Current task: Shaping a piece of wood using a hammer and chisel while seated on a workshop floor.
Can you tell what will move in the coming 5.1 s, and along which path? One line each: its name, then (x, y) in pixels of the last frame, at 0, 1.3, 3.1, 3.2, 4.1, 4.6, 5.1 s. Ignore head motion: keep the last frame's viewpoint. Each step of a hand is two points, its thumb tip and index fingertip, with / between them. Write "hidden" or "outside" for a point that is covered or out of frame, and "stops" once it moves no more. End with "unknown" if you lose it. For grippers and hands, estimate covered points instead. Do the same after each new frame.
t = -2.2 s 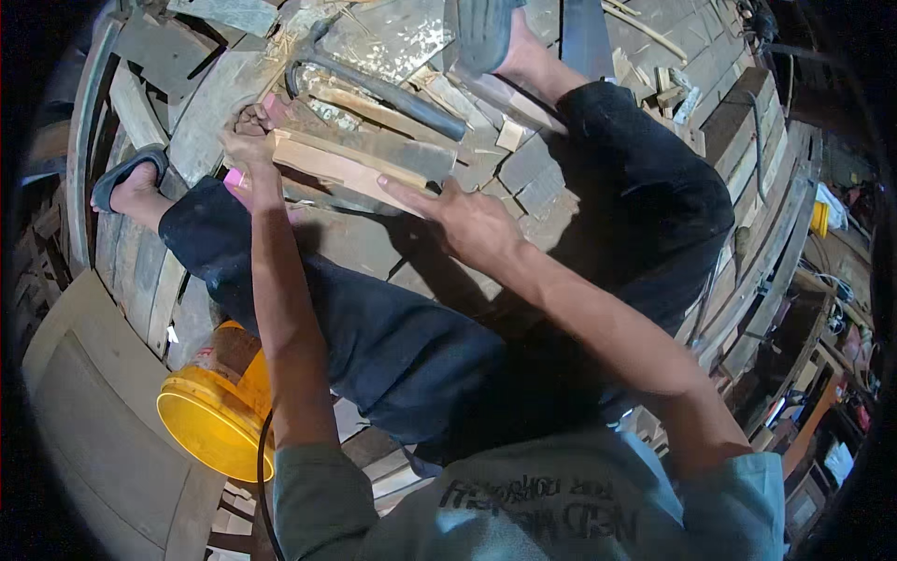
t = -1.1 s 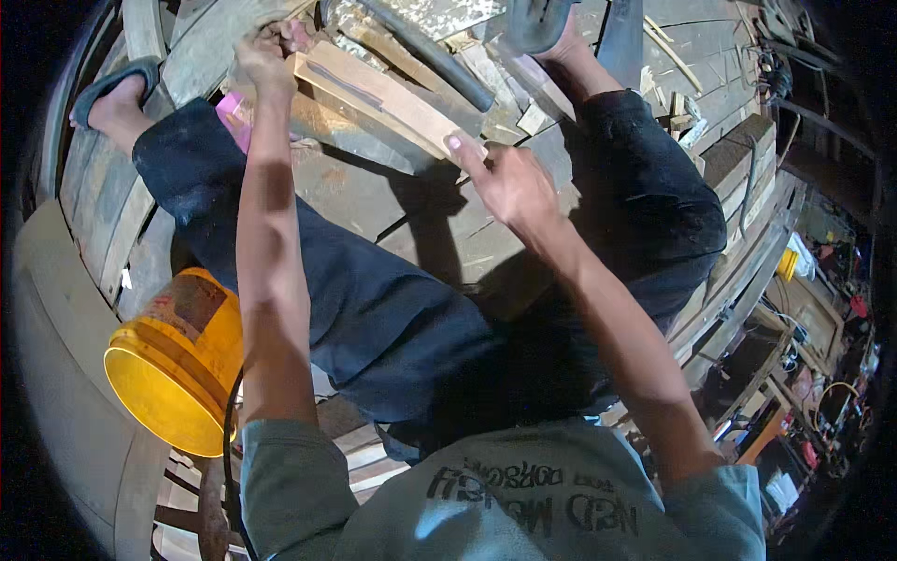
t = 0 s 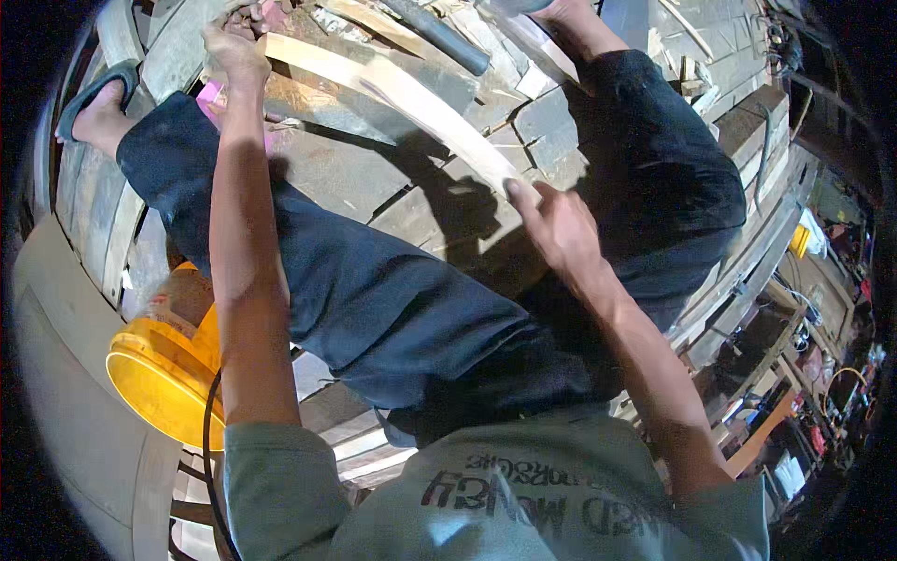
pale yellow wood strip: (343, 70) (467, 117) (505, 134) (504, 134) (472, 130) (474, 146) (472, 154)
pinkish wooden sanding stick: (448, 128) (600, 131) stops
left hand: (218, 22)/(248, 4) (443, 158)/(419, 132) (450, 249)/(426, 175) (450, 249)/(424, 176) (462, 167)/(430, 147) (475, 179)/(445, 171) (463, 193)/(440, 180)
right hand: (511, 185)/(529, 211) (520, 104)/(500, 77) (574, 65)/(543, 67) (572, 65)/(542, 68) (508, 99)/(530, 48) (537, 79)/(516, 51) (525, 96)/(528, 47)

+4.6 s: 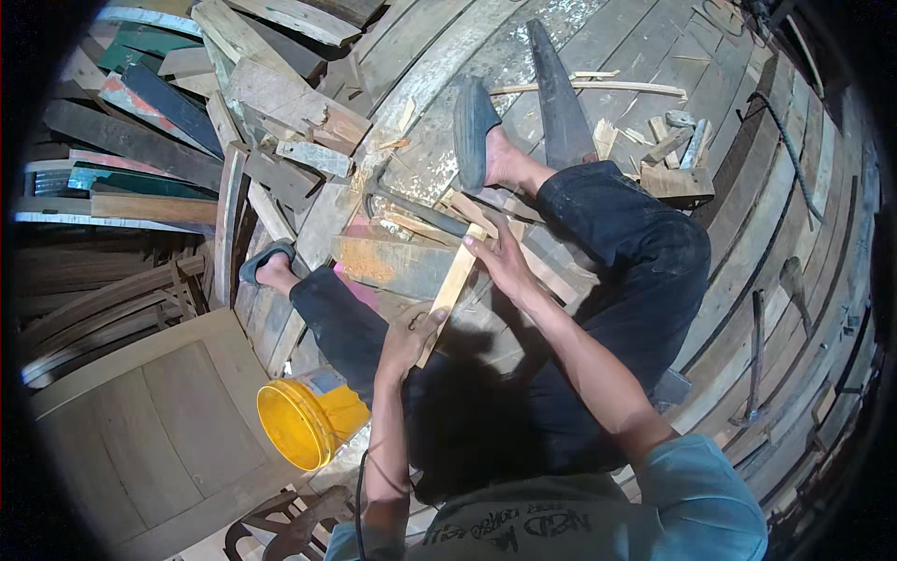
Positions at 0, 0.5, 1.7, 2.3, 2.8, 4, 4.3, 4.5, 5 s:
pale yellow wood strip: (448, 293) (444, 298) (387, 285) (416, 291) (460, 302) (459, 285) (465, 285) stops
pinkish wooden sanding stick: (527, 254) (527, 254) (527, 254) (527, 254) (527, 254) (434, 297) (440, 305) (441, 302) (416, 286)
left hand: (444, 312)/(441, 310) (440, 321)/(438, 316) (407, 290)/(395, 279) (379, 327)/(392, 318) (445, 323)/(458, 315) (435, 291)/(464, 280) (452, 293)/(478, 287) (455, 292)/(480, 286) (463, 294)/(482, 290)
right hand: (467, 242)/(480, 219) (455, 258)/(474, 218) (437, 305)/(436, 282) (455, 272)/(461, 246) (471, 253)/(479, 235) (477, 321)/(474, 292) (488, 335)/(467, 308) (486, 335)/(468, 308) (460, 318)/(444, 289)

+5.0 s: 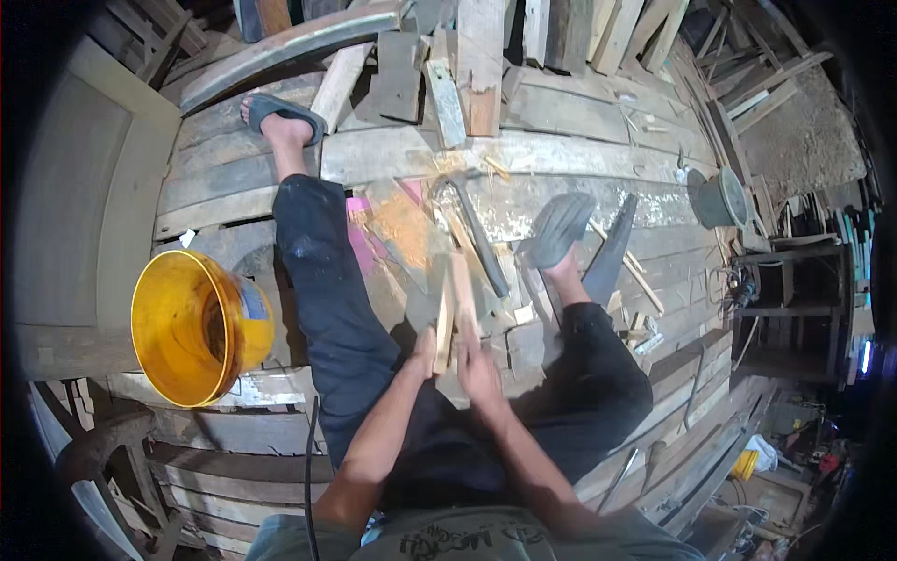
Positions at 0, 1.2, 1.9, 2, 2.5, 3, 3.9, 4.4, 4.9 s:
pinkish wooden sanding stick: (465, 300) (466, 310) (460, 263) (460, 311) (460, 322) (457, 278) (447, 259) (459, 270) (457, 316)
right hand: (465, 349)/(471, 317) (465, 351)/(469, 320) (454, 314)/(459, 285) (458, 344)/(461, 316) (456, 361)/(460, 330) (460, 323)/(462, 294) (452, 312)/(454, 281) (458, 324)/(463, 292) (458, 353)/(461, 322)

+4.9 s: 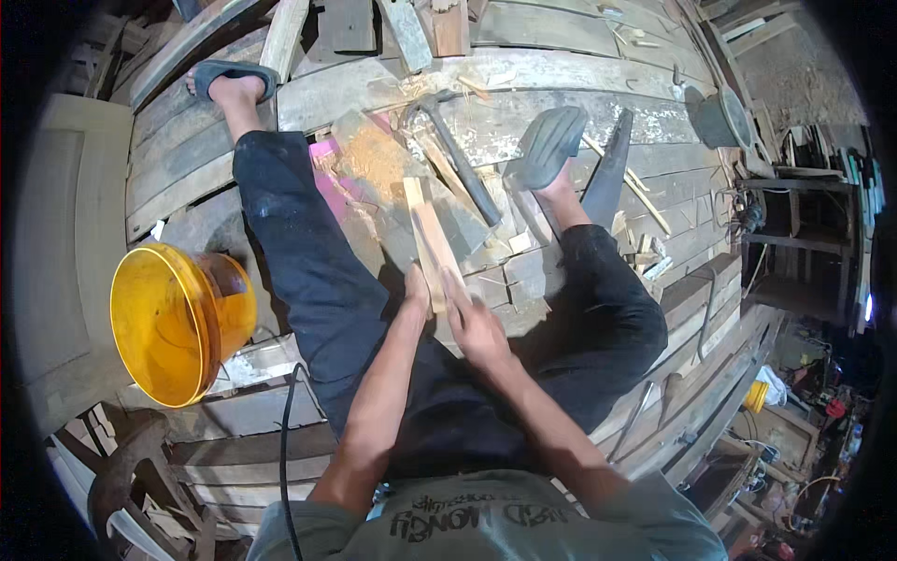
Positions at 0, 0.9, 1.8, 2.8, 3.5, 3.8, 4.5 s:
pinkish wooden sanding stick: (442, 252) (448, 264) (426, 224) (434, 199) (420, 216) (437, 265) (443, 220)
left hand: (422, 255)/(440, 251) (413, 255)/(435, 251) (407, 249)/(430, 245) (420, 251)/(438, 249) (425, 247)/(446, 247) (416, 250)/(440, 249) (404, 243)/(425, 243)
right hand: (450, 293)/(449, 258) (454, 309)/(450, 271) (437, 273)/(434, 238) (437, 263)/(435, 225) (439, 267)/(437, 230) (449, 311)/(446, 274) (436, 285)/(435, 244)

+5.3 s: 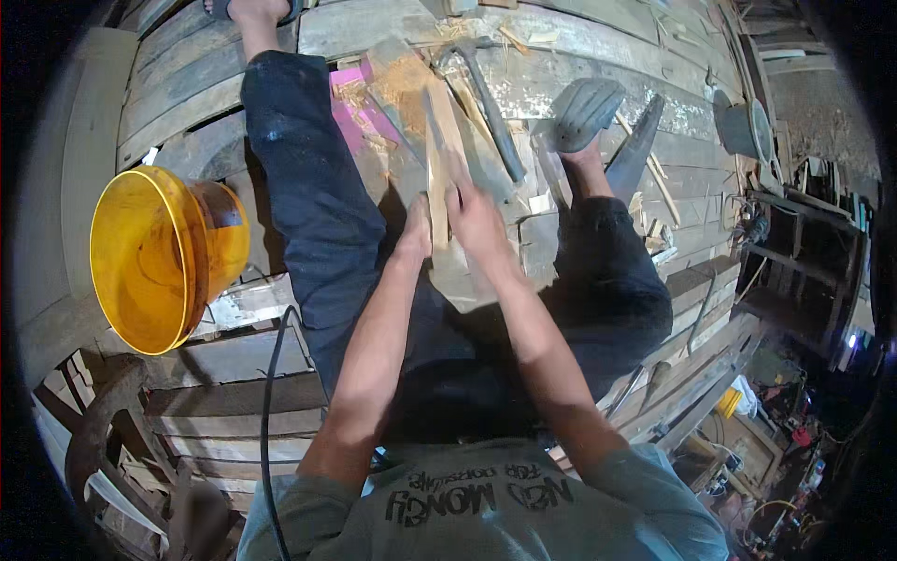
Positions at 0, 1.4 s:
pinkish wooden sanding stick: (447, 135) (453, 205)
right hand: (459, 202)/(462, 163) (457, 246)/(457, 208)

